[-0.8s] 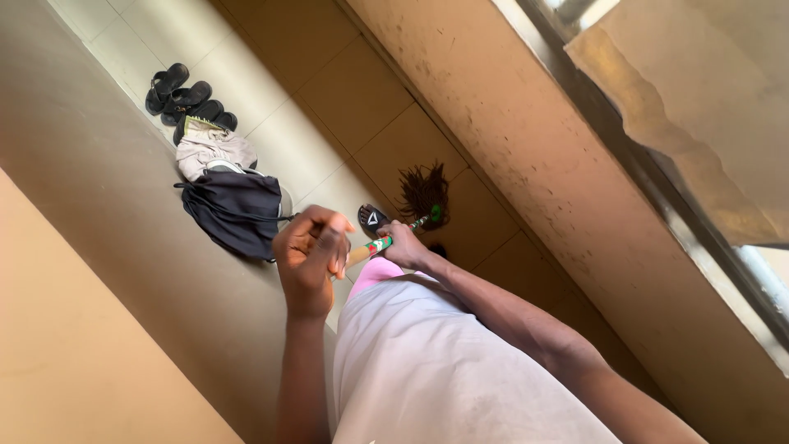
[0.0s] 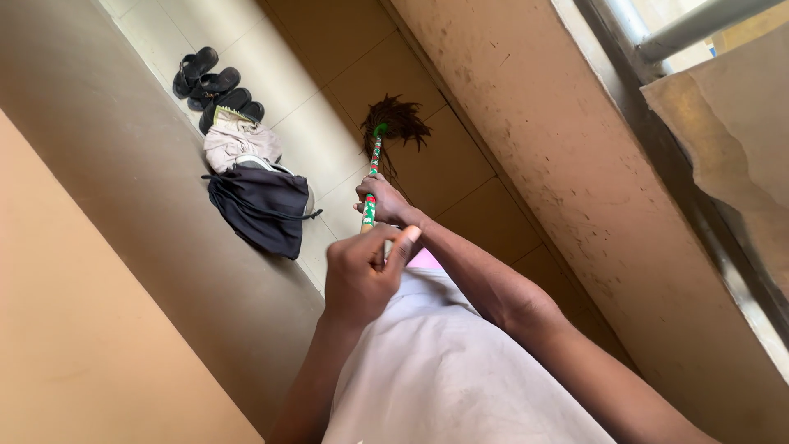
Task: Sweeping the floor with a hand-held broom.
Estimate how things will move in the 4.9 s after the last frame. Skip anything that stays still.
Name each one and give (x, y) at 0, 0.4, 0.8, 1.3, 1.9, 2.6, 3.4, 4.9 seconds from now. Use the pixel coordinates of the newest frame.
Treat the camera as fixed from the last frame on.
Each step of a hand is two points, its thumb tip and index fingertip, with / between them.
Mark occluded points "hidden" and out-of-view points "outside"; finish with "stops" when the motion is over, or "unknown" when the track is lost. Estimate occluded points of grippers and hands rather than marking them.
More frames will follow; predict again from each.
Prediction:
string mop with green patterned handle: (374, 170) (414, 281) (454, 322) (374, 222) (339, 198) (315, 114) (374, 131) (409, 47)
left hand: (417, 239)/(405, 250) (383, 281)/(380, 296) (429, 316)/(428, 332) (412, 322)/(396, 323) (263, 166)/(274, 179) (319, 174)/(316, 177) (308, 123)/(311, 143) (355, 19)/(380, 30)
right hand: (356, 209)/(368, 206) (397, 278)/(404, 270) (441, 312)/(442, 304) (367, 253)/(358, 249) (350, 218)/(344, 209) (336, 164)/(330, 159) (369, 184)/(377, 165) (424, 83)/(414, 94)

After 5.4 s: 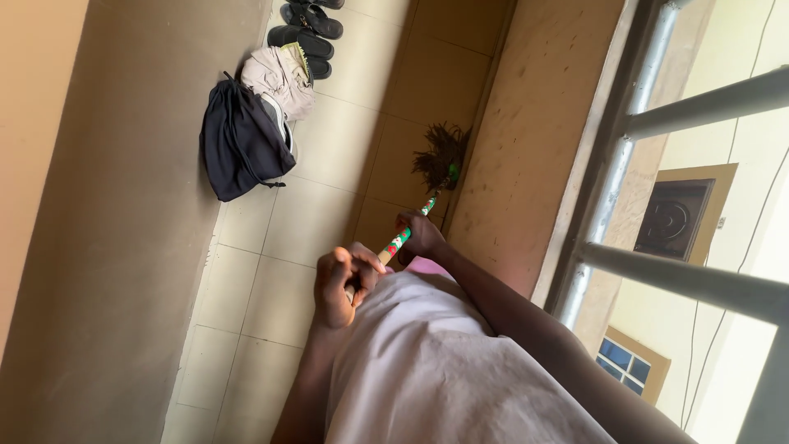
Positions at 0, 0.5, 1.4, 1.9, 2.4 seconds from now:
string mop with green patterned handle: (406, 234) (312, 284) (353, 246) (368, 212) (316, 275)
left hand: (337, 251)/(374, 272) (249, 359)/(268, 384) (282, 337)/(302, 358) (330, 269)/(345, 289) (248, 374)/(272, 397)
right hand: (401, 239)/(401, 228) (315, 310)/(317, 302) (356, 277)/(355, 274) (365, 238)/(367, 229) (333, 303)/(330, 300)

